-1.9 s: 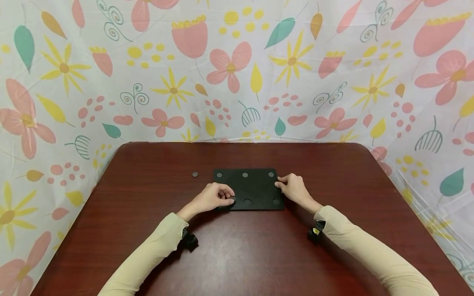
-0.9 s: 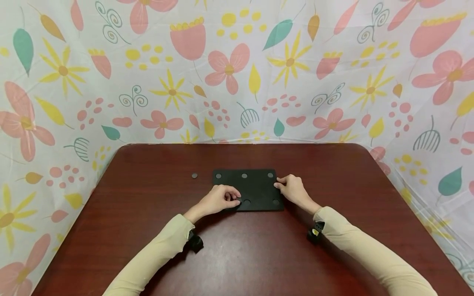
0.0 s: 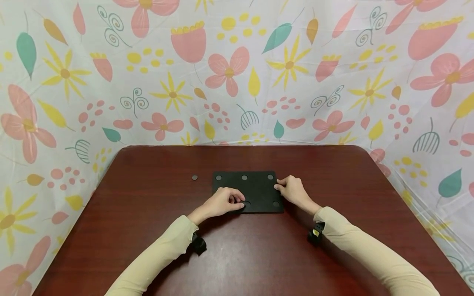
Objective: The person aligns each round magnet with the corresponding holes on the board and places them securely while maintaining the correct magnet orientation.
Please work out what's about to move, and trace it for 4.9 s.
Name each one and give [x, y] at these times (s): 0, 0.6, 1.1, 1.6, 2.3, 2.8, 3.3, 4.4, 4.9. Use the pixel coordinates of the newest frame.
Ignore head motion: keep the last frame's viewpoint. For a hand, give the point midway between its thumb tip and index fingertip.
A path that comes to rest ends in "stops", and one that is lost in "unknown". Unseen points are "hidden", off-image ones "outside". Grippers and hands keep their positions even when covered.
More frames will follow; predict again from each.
left hand: [252, 204] [253, 205] [255, 205] [253, 202] [227, 179] [203, 175] stops

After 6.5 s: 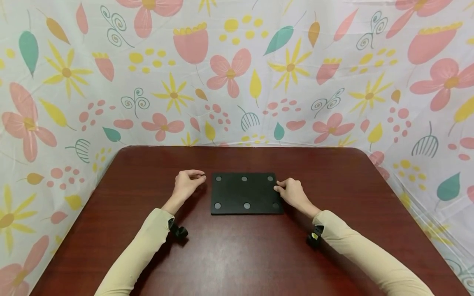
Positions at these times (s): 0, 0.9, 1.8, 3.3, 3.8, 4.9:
small round gray magnet: [203, 175] [219, 180] [226, 186] [234, 192] [239, 194] [250, 197]
left hand: [213, 175] [228, 182] [236, 188] [244, 193] [249, 195] [260, 198]

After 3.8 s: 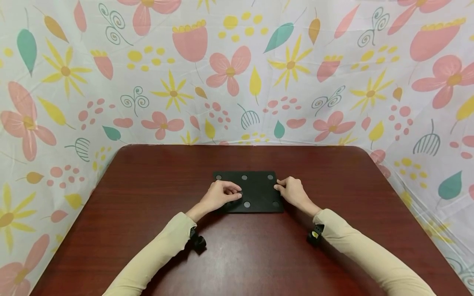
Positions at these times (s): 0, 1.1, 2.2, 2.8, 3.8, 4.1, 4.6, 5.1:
small round gray magnet: [239, 192] [250, 196] [261, 200] [267, 201] [273, 202] [274, 203] stops
left hand: [249, 194] [260, 197] [271, 201] [277, 203] [283, 203] stops

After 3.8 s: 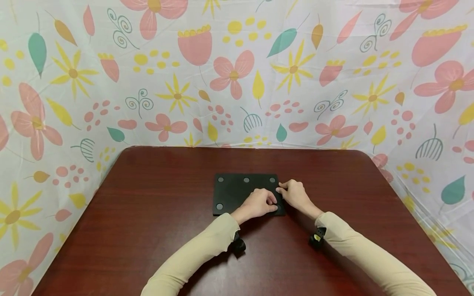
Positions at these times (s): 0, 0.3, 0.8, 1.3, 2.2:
left hand: [285, 206] [286, 207] [288, 207] [287, 207] [230, 176]

